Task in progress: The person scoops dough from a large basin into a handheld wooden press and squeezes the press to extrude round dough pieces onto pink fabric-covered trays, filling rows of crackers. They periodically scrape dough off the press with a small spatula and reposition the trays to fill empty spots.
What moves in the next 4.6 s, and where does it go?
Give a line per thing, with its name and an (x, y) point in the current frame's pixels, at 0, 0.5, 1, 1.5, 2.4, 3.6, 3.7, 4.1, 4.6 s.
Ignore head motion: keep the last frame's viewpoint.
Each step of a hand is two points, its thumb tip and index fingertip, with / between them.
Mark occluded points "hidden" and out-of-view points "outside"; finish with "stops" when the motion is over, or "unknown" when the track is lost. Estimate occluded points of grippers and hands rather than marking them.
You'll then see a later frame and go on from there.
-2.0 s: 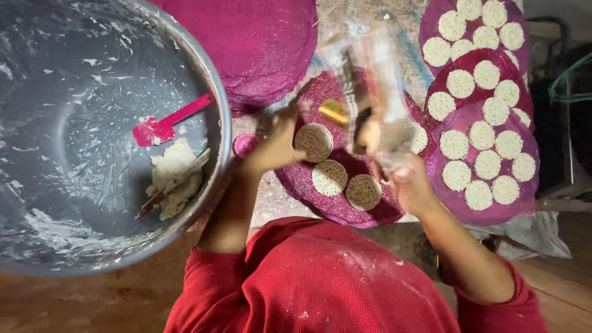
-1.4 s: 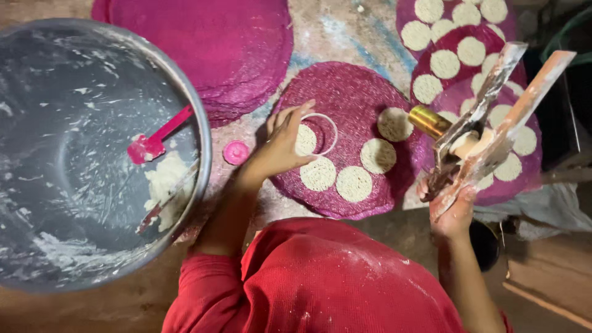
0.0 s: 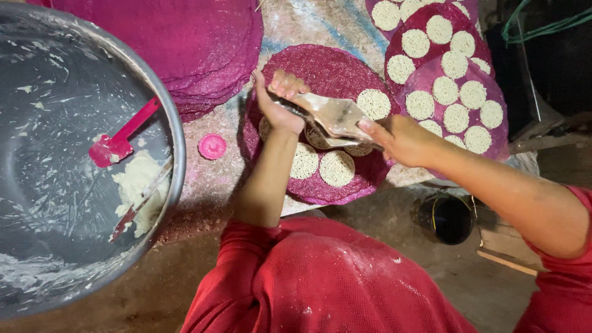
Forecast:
wooden dough press with brass nozzle: (335, 120) (322, 111) (336, 101) (340, 96) (435, 123) (302, 205) (285, 235) (220, 265) (46, 196)
white plastic ring mold: (324, 132) (324, 132) (324, 132) (324, 132) (318, 129) (283, 70) stops
left hand: (254, 71)/(275, 89) (241, 56)/(263, 74) (257, 50)/(276, 64) (295, 95)/(303, 100) (300, 141)/(302, 114) (318, 223)/(343, 174) (306, 236)/(328, 191) (197, 241)/(198, 233) (60, 248)/(77, 212)
right hand: (363, 123)/(378, 147) (349, 116)/(355, 135) (364, 105)/(370, 124) (371, 106)/(367, 124) (444, 153)/(413, 152) (356, 222)/(361, 181) (345, 229)/(346, 183) (256, 260)/(254, 235) (29, 77)/outside

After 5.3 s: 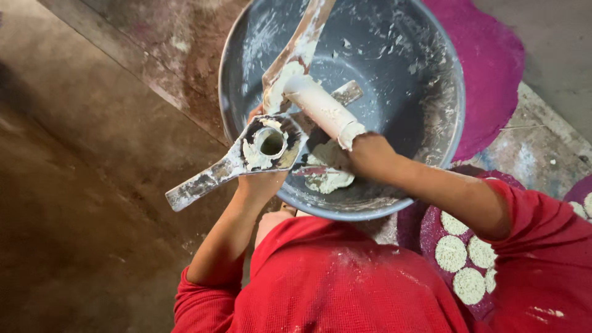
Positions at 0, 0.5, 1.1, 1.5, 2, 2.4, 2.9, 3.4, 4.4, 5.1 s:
wooden dough press with brass nozzle: (273, 134) (273, 137) (273, 124) (329, 142) (295, 109) (308, 84) (334, 116) (317, 129) (444, 220) (493, 317)
thin dough-covered scraper knife: (319, 171) (336, 176) (354, 182) (391, 152) (356, 123) (357, 110) (370, 130) (365, 137) (321, 155) (321, 155)
pink plastic spatula: (347, 119) (352, 122) (363, 144) stops
left hand: (301, 139)/(274, 104) (303, 145)/(280, 111) (302, 129)/(277, 97) (334, 157)/(334, 102) (319, 123)/(312, 98) (319, 104)/(310, 65) (323, 108)/(323, 61) (322, 140)/(323, 93) (402, 240)/(422, 213) (478, 316)/(478, 314)
right hand: (354, 161)/(355, 150) (375, 153)/(376, 152) (366, 186)/(361, 182) (414, 156)/(405, 164) (421, 157)/(412, 134) (381, 143)/(369, 131) (397, 144)/(386, 140) (444, 165)/(433, 153) outside/(576, 153) outside

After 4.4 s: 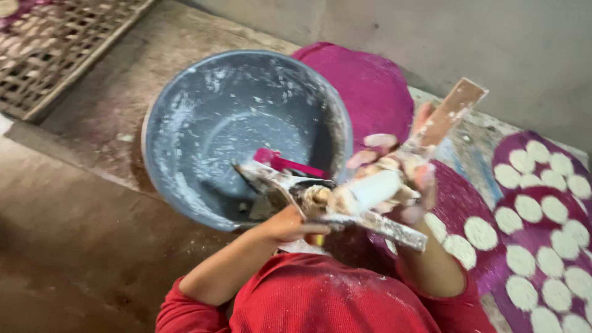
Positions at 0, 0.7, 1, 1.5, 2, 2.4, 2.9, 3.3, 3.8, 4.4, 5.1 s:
wooden dough press with brass nozzle: (342, 199) (424, 273) (453, 262) (507, 296) (510, 279) (526, 292) (452, 261) (442, 216) (448, 216) (440, 218) (444, 213)
white plastic ring mold: (414, 180) (414, 180) (414, 180) (414, 180) (389, 220) (406, 226) stops
dark pink round mesh tray: (449, 227) (449, 227) (449, 227) (411, 227) (442, 225) stops
left hand: (330, 232)/(341, 204) (423, 281)/(425, 280) (399, 254)/(417, 249) (370, 190)/(368, 186) (375, 241)/(380, 195) (390, 245)/(401, 201) (410, 177)/(450, 174) (388, 157)/(398, 159) (395, 161)/(405, 165) (395, 159)/(401, 165) (398, 176)/(401, 174)
right hand: (436, 168)/(390, 117) (461, 319)/(477, 261) outside/(449, 274) outside/(491, 315) (474, 322)/(474, 293) outside/(492, 298) (487, 293)/(447, 296) (474, 240)/(464, 268) (472, 235)/(474, 266) (466, 234)/(458, 261) (472, 245)/(452, 239)

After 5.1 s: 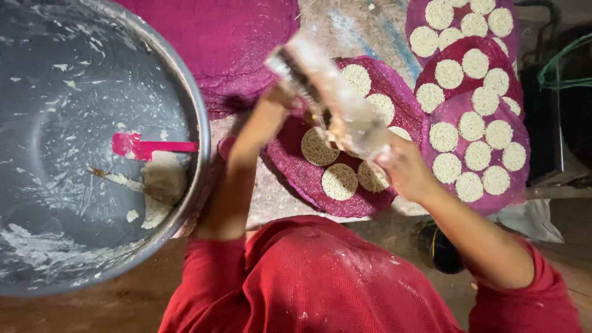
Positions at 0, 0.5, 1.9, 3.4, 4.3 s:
wooden dough press with brass nozzle: (350, 120) (469, 135) (350, 94) (358, 75) (450, 124)
white plastic ring mold: (320, 146) (322, 115) (330, 111) (330, 111) (317, 94)
left hand: (291, 91)/(298, 84) (319, 138)/(318, 81) (277, 45)/(294, 63) (301, 59)/(318, 78) (327, 115)/(299, 66)
right hand: (380, 152)/(366, 143) (493, 182)/(448, 147) (377, 97)/(388, 125) (388, 88)/(391, 117) (458, 158)/(424, 161)

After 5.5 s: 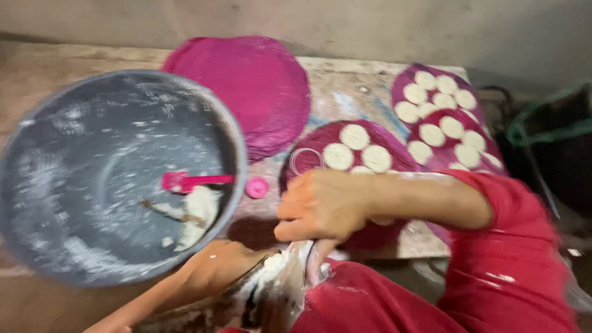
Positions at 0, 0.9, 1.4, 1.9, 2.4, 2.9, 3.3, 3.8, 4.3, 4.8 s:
wooden dough press with brass nozzle: (278, 287) (80, 229) (55, 235) (57, 238) (42, 223) (134, 207) (110, 203) (96, 195) (82, 199) (90, 192)
thin dough-covered scraper knife: (172, 212) (172, 212) (188, 192) (211, 212) (191, 200) (120, 219) (97, 212) (89, 194) (77, 180) (85, 197)
left hand: (269, 266)/(279, 247) (113, 238)/(112, 221) (84, 220)/(19, 212) (91, 221)/(19, 212) (80, 213)/(26, 201) (157, 211)/(142, 183) (139, 209)/(103, 174) (122, 199)/(113, 176) (113, 194)/(78, 170) (109, 194)/(68, 166)
right hand: (316, 267)/(301, 228) (150, 166)/(116, 144) (210, 178)/(213, 174) (235, 206)/(238, 205) (208, 191)/(205, 196) (149, 216)/(143, 209) (132, 204)/(127, 196) (152, 176)/(136, 174) (161, 158)/(139, 154) (141, 184)/(123, 181)

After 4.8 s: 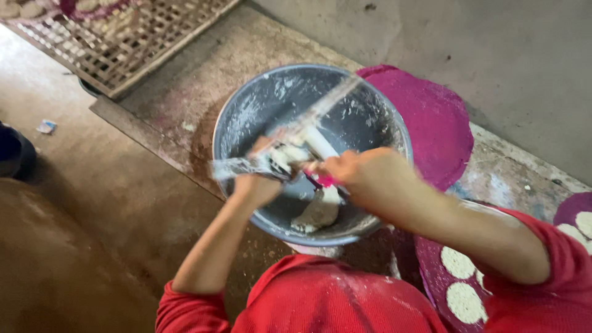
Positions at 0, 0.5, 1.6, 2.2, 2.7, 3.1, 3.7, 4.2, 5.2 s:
wooden dough press with brass nozzle: (282, 155) (266, 134) (277, 125) (252, 127) (300, 182) (287, 173) (276, 157) (274, 135) (467, 332)
thin dough-covered scraper knife: (310, 166) (310, 158) (333, 140) (329, 171) (318, 191) (323, 167) (289, 147) (303, 168) (358, 220)
left hand: (292, 164)/(282, 130) (281, 146)/(263, 110) (294, 159)/(296, 143) (275, 138)/(253, 101) (316, 196)/(311, 162) (303, 182)/(299, 146) (286, 158)/(269, 124) (282, 144)/(261, 110) (450, 330)/(454, 320)
right hand: (346, 179)/(335, 168) (334, 182)/(324, 172) (342, 154)/(340, 151) (356, 184)/(346, 179) (331, 201)/(324, 188) (370, 171)/(361, 166) (321, 179)/(311, 161) (331, 190)/(325, 177) outside

